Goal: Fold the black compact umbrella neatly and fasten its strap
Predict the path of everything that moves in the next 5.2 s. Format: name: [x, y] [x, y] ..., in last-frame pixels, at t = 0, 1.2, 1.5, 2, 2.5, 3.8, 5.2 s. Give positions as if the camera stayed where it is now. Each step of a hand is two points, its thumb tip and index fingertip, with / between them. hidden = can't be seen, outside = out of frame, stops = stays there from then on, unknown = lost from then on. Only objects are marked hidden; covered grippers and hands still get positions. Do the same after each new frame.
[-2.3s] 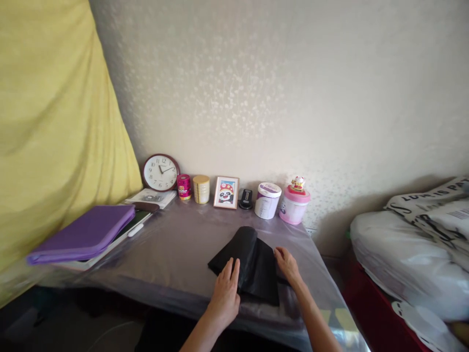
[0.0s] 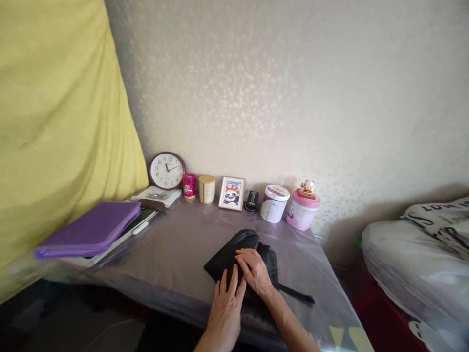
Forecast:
black compact umbrella: [243, 263] [246, 266] [247, 266] [246, 266] [240, 265] [238, 263] [258, 279]
left hand: [227, 306]/[245, 275] [229, 310]/[242, 270] [228, 308]/[240, 270] [228, 306]/[237, 267] [228, 305]/[232, 269] [227, 305]/[238, 267] [229, 316]/[230, 259]
right hand: [241, 259]/[234, 256] [278, 246]/[274, 246] [278, 261]/[274, 263] [266, 247]/[262, 250] [242, 232]/[240, 233] [236, 244]/[231, 248] unknown

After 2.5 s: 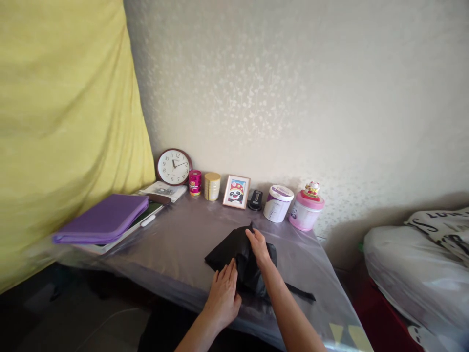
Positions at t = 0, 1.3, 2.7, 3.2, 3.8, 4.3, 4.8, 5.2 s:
black compact umbrella: [244, 260] [242, 259] [264, 272] [265, 271] [259, 270] [259, 271] [254, 278] [255, 277]
left hand: [232, 297]/[236, 264] [230, 297]/[242, 262] [237, 304]/[237, 252] [233, 294]/[236, 262] [234, 301]/[233, 263] [235, 299]/[233, 262] [235, 303]/[236, 275] [234, 303]/[234, 274]
right hand: [247, 229]/[244, 230] [241, 241]/[235, 244] unknown

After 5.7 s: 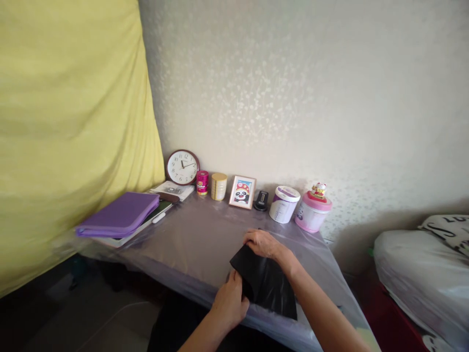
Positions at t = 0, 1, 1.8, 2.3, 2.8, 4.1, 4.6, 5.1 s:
black compact umbrella: [263, 277] [256, 266] [256, 268] [257, 266] [257, 266] [252, 264] stops
left hand: [241, 298]/[241, 272] [233, 304]/[251, 269] [232, 302]/[248, 266] [235, 305]/[245, 265] [238, 299]/[241, 264] [237, 300]/[238, 267] [238, 300]/[237, 263] [234, 304]/[245, 263]
right hand: [249, 242]/[244, 245] [237, 242]/[235, 243] [249, 237]/[246, 239] [271, 230]/[268, 233] [286, 266]/[281, 269] [248, 234]/[247, 231] [238, 239]/[240, 233] [236, 242]/[235, 239]

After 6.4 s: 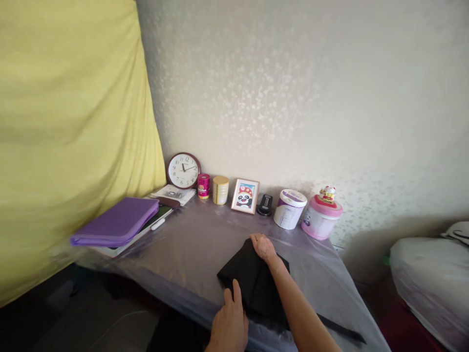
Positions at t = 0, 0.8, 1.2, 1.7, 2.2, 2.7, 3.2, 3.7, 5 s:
left hand: [238, 315]/[235, 281] [241, 314]/[234, 283] [241, 313]/[233, 282] [241, 314]/[233, 283] [240, 311]/[233, 284] [238, 312]/[229, 284] [242, 314]/[251, 277] [237, 309]/[240, 276] [237, 306]/[240, 275]
right hand: [252, 236]/[249, 242] [292, 283]/[288, 283] [286, 278]/[285, 279] [267, 253]/[265, 257] [245, 247]/[246, 248] [240, 248]/[240, 248] [237, 255]/[232, 261] [237, 267]/[230, 267] [285, 270]/[282, 272]

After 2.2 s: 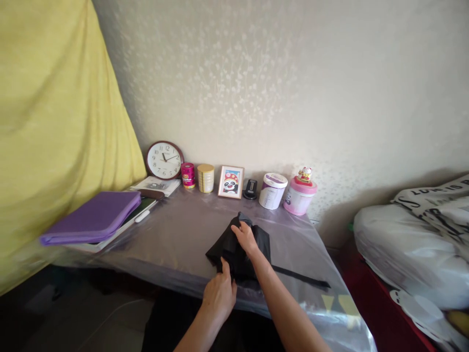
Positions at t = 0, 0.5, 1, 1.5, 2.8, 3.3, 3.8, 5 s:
left hand: [230, 279]/[222, 259] [228, 280]/[219, 259] [232, 281]/[239, 250] [227, 278]/[229, 251] [227, 275]/[228, 250] [227, 276]/[228, 250] [228, 277]/[228, 258] [224, 278]/[233, 253]
right hand: [233, 226]/[233, 227] [228, 228]/[228, 228] [225, 233]/[221, 240] [225, 243]/[219, 244] [269, 241]/[266, 244] [255, 232]/[255, 235] [234, 226]/[234, 226] [232, 242]/[224, 241]

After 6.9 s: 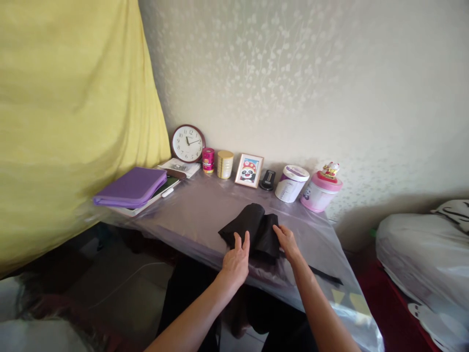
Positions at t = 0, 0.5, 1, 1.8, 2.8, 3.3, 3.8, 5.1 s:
black compact umbrella: [252, 232] [250, 232] [247, 232] [250, 231] [248, 232] [251, 241] [250, 245] [255, 245]
left hand: [237, 262]/[246, 232] [242, 260]/[241, 231] [241, 258]/[237, 238] [241, 257]/[249, 237] [240, 254]/[242, 231] [244, 274]/[246, 245] [239, 269]/[251, 287] [250, 287]/[241, 270]
right hand: [273, 225]/[272, 230] [256, 207]/[254, 207] [244, 211]/[245, 208] [240, 218]/[234, 217] [258, 204]/[256, 203] [251, 224]/[258, 217] [252, 226]/[259, 219] [247, 233]/[265, 225]

